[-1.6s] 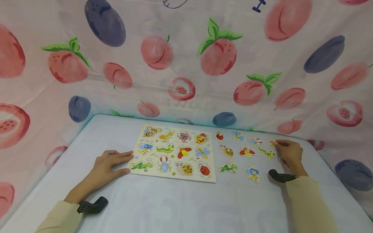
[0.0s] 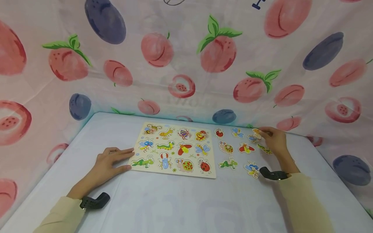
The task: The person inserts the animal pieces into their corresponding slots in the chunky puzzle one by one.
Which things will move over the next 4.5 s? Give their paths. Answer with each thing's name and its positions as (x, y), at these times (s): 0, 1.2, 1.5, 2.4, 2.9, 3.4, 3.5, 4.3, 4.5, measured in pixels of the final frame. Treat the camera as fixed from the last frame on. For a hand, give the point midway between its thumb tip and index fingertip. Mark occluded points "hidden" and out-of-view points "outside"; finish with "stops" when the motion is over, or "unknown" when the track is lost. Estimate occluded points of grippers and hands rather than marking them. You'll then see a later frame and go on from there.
yellow-orange ant puzzle piece: (257, 133) (235, 130) (228, 129) (210, 127) (196, 128) (187, 127) (184, 127) (171, 131) (169, 132)
right hand: (261, 130) (237, 127) (230, 126) (211, 125) (197, 125) (188, 125) (186, 125) (172, 128) (170, 129)

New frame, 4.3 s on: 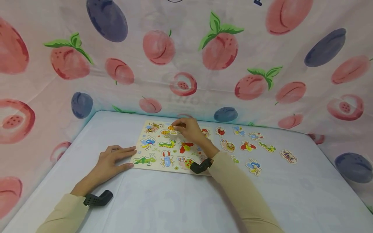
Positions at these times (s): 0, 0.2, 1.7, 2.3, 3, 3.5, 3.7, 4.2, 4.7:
yellow-orange ant puzzle piece: (173, 129) (171, 130) (165, 131) stops
right hand: (174, 127) (172, 127) (167, 129) (166, 129) (166, 129) (167, 130) (167, 130) (168, 129) (175, 125)

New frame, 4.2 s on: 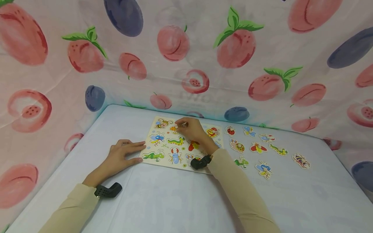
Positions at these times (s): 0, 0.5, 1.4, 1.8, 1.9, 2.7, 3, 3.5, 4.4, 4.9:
right hand: (177, 126) (185, 122) (204, 121) (219, 123) (221, 123) (263, 136) (275, 141) (289, 146) (307, 157) (304, 158)

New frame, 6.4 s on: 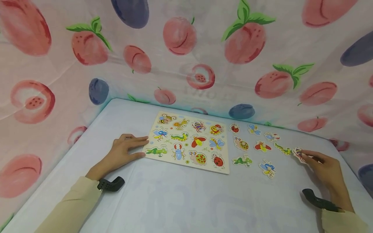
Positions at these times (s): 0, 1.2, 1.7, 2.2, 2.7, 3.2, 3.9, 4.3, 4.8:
dark striped spider puzzle piece: (300, 155) (277, 141) (271, 138) (260, 133) (251, 130) (242, 128) (227, 125) (220, 124) (213, 123)
right hand: (302, 153) (280, 141) (272, 136) (263, 133) (252, 130) (243, 127) (227, 125) (220, 124) (213, 122)

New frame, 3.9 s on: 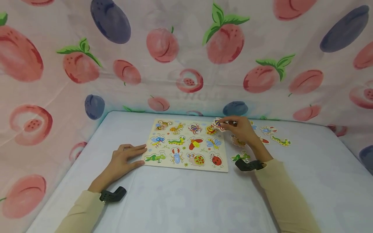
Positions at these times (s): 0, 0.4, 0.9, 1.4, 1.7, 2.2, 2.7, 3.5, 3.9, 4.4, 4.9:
dark striped spider puzzle piece: (220, 124) (213, 124) (207, 124) (202, 124) (199, 124) (195, 127) stops
right hand: (221, 123) (215, 123) (208, 123) (202, 123) (200, 123) (197, 124) (195, 124) stops

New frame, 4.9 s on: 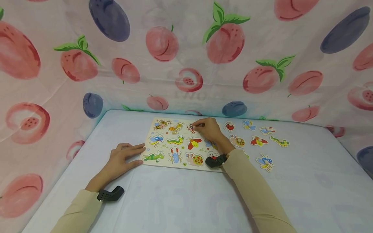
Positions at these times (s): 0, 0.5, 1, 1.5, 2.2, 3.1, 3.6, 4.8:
right hand: (194, 127) (194, 126) (197, 123) (207, 120) (221, 119) (244, 123) (252, 132) (262, 152)

